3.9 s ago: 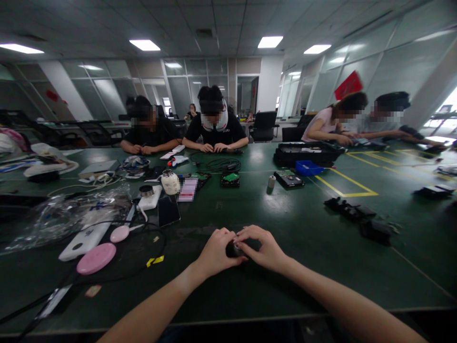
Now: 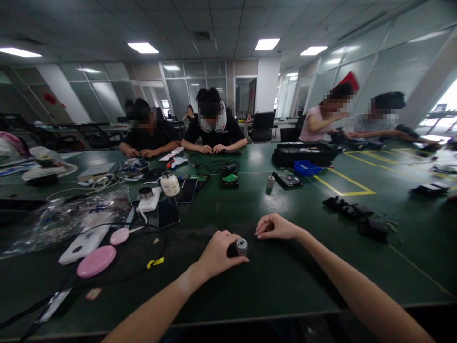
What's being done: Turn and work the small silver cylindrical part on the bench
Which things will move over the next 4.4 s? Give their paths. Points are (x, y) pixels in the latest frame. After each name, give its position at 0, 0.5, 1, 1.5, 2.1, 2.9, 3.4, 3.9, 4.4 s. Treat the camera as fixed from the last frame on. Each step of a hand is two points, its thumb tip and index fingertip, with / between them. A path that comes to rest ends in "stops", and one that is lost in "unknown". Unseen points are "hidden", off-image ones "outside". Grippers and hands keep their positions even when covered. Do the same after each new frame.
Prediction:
left hand: (248, 262)/(243, 244) (248, 262)/(243, 243) (248, 262)/(243, 240) (248, 261)/(243, 245) (248, 261)/(243, 245) (248, 262)/(246, 244) (250, 264)/(244, 248) (204, 192)/(196, 192) (234, 218)/(228, 203)
right hand: (260, 239)/(257, 232) (253, 236)/(253, 229) (242, 239)/(246, 239) (241, 242)/(243, 242) (242, 243)/(244, 242) (242, 246)/(241, 228) (242, 244)/(241, 242) stops

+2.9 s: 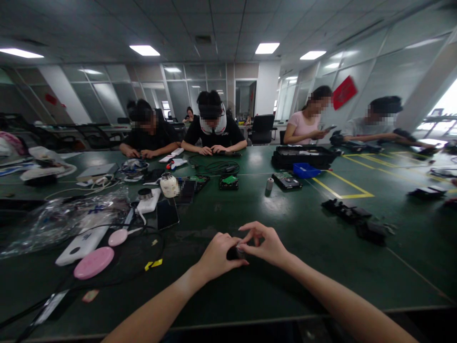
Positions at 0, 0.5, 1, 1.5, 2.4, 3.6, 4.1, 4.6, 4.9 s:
left hand: (247, 265)/(245, 246) (248, 266)/(243, 251) (203, 194)/(196, 194) (233, 220)/(227, 205) (245, 258)/(245, 240) (245, 258)/(244, 244) (245, 259)/(241, 231) (237, 253)/(243, 240) (237, 246)/(241, 235)
right hand: (241, 248)/(240, 230) (241, 246)/(240, 244) (241, 247)/(240, 247) (242, 247)/(241, 246) (252, 238)/(253, 234) (243, 242)/(241, 243) (242, 248)/(241, 229) (240, 259)/(235, 243) (241, 258)/(236, 244)

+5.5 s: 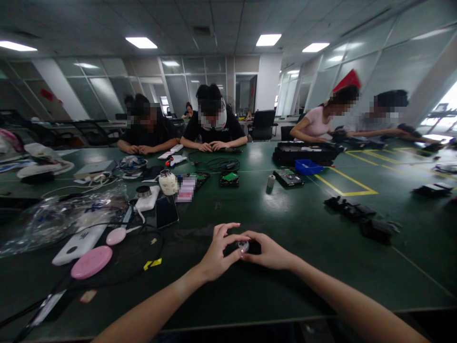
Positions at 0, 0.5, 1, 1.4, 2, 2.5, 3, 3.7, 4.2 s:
left hand: (242, 249)/(248, 239) (245, 242)/(246, 242) (243, 240)/(246, 241) (240, 238)/(241, 238) (248, 262)/(242, 233) (246, 258)/(245, 235) stops
right hand: (243, 259)/(238, 244) (243, 260)/(237, 246) (244, 250)/(238, 236) (245, 248)/(239, 234) (244, 243)/(246, 235) (243, 245)/(243, 238) (246, 247)/(239, 240) (247, 247)/(243, 239) (245, 246)/(242, 236)

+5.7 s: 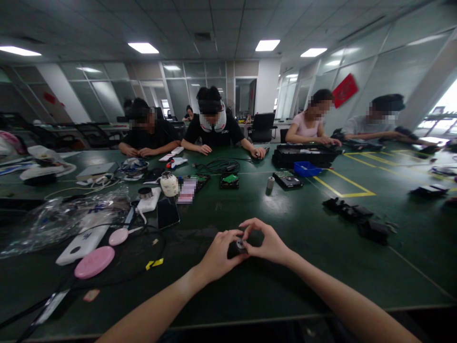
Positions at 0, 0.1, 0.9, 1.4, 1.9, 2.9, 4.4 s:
right hand: (246, 246)/(241, 227) (246, 245)/(242, 226) (247, 247)/(241, 224) (249, 240)/(247, 216) (246, 247)/(242, 222) (258, 247)/(249, 233) (243, 243)/(241, 240)

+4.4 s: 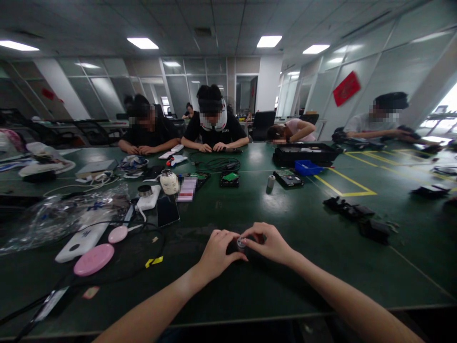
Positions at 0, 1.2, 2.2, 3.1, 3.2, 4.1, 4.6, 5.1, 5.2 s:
right hand: (244, 242)/(241, 239) (247, 244)/(245, 229) (250, 236)/(252, 219) (265, 198)/(263, 189) (262, 195)/(259, 189) (240, 243)/(237, 242) (243, 242)/(237, 238) stops

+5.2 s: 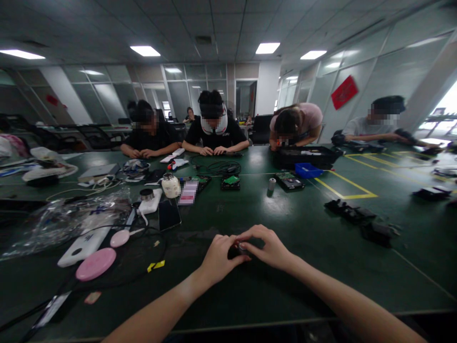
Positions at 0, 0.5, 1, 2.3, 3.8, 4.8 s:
right hand: (244, 246)/(237, 240) (239, 245)/(242, 241) (244, 245)/(242, 241) (261, 246)/(257, 234) (242, 246)/(245, 242) (257, 238)/(259, 233)

